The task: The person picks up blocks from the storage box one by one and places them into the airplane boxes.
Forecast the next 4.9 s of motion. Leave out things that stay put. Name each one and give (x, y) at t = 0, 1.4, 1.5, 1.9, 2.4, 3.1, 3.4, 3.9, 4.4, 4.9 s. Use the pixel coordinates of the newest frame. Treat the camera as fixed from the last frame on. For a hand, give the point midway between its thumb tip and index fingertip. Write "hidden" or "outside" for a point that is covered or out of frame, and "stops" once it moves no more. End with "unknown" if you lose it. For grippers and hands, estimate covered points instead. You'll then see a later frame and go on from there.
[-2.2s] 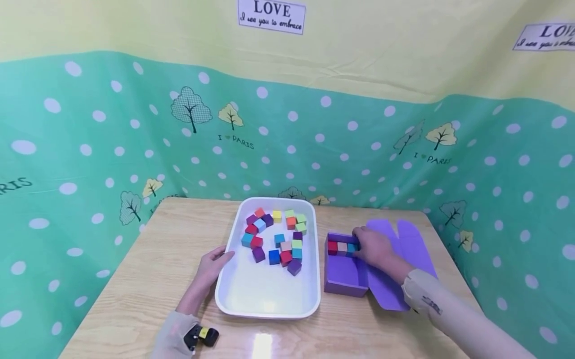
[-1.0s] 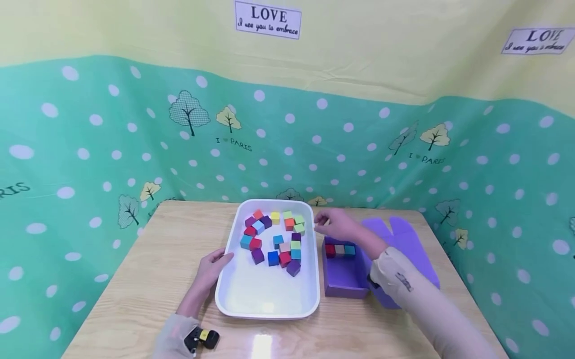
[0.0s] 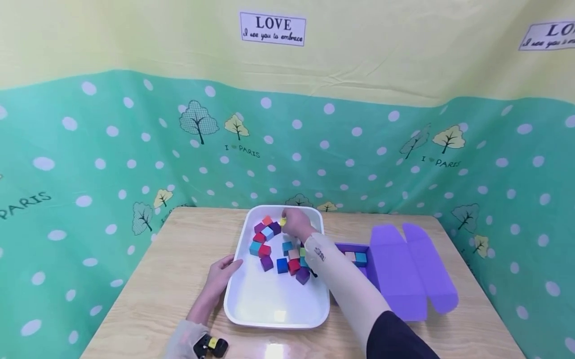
yellow block: (283, 221) (308, 230) (316, 231) (337, 243) (346, 254) (344, 263) stops
right hand: (280, 225) (305, 236) (312, 236) (335, 249) (345, 258) (343, 266) (342, 268) (339, 270) stops

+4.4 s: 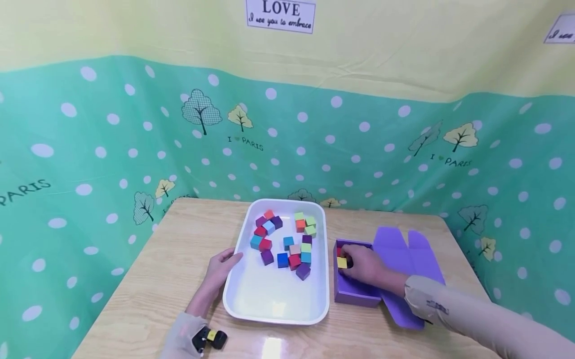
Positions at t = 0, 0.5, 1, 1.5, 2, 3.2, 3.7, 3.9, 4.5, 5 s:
dark purple block: (277, 222) (277, 222) (277, 222) (277, 222) (277, 222) (280, 220) (321, 226) (344, 239) (356, 250) (357, 255)
right hand: (339, 268) (339, 268) (329, 259) (288, 231) (271, 225) (276, 226) (316, 232) (341, 243) (354, 255) (356, 261)

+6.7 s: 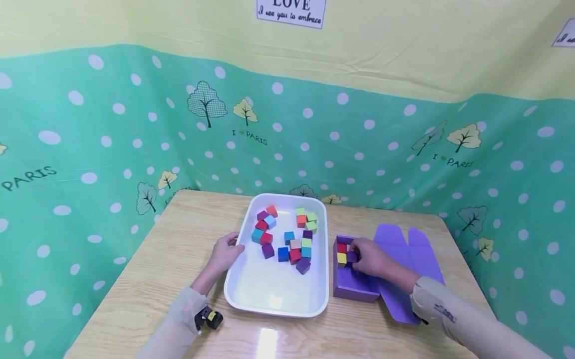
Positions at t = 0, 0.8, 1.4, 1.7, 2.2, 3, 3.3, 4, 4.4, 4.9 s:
light blue block: (270, 222) (270, 222) (270, 222) (270, 222) (270, 222) (270, 220) (279, 217) (314, 216) (340, 229) (364, 243)
right hand: (351, 262) (352, 263) (314, 248) (274, 230) (263, 223) (265, 221) (274, 220) (310, 220) (336, 233) (362, 247)

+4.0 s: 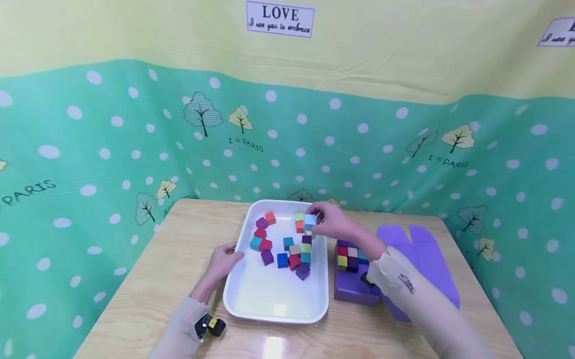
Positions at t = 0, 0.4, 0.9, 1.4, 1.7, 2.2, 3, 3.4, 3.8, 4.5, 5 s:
light blue block: (310, 220) (336, 232) (362, 246) (366, 255) (366, 259) (365, 262) (363, 261) (362, 261) (369, 270) stops
right hand: (307, 225) (333, 236) (359, 250) (364, 257) (365, 263) (364, 265) (363, 264) (361, 266) (366, 275) (294, 221) (295, 225)

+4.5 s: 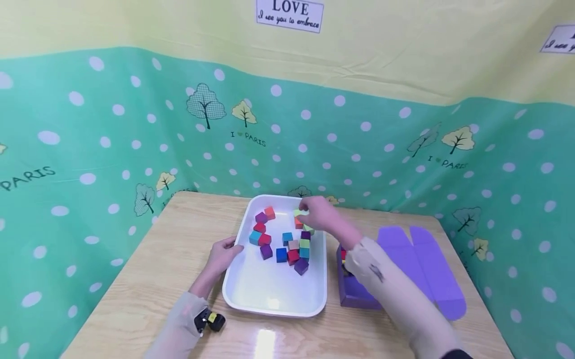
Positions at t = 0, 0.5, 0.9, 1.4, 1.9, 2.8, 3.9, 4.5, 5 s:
orange block: (298, 223) hidden hidden hidden (295, 216) (349, 247) (353, 270) (351, 275) (349, 276)
right hand: (295, 217) (295, 221) (290, 220) (287, 223) (290, 221) (347, 252) (352, 274) (348, 278) (346, 279)

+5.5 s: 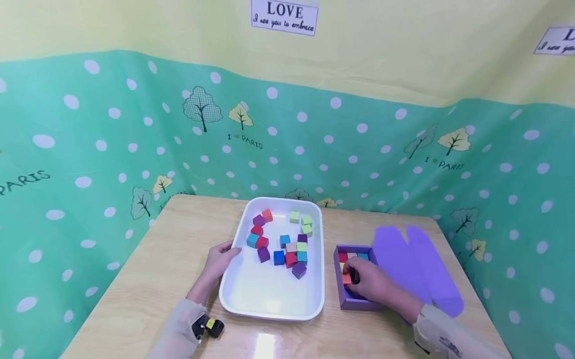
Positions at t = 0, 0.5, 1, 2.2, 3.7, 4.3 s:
light green block: (294, 217) (294, 217) (294, 217) (294, 217) (296, 212) (331, 230)
right hand: (343, 282) (344, 282) (344, 281) (287, 217) (290, 215) (328, 234)

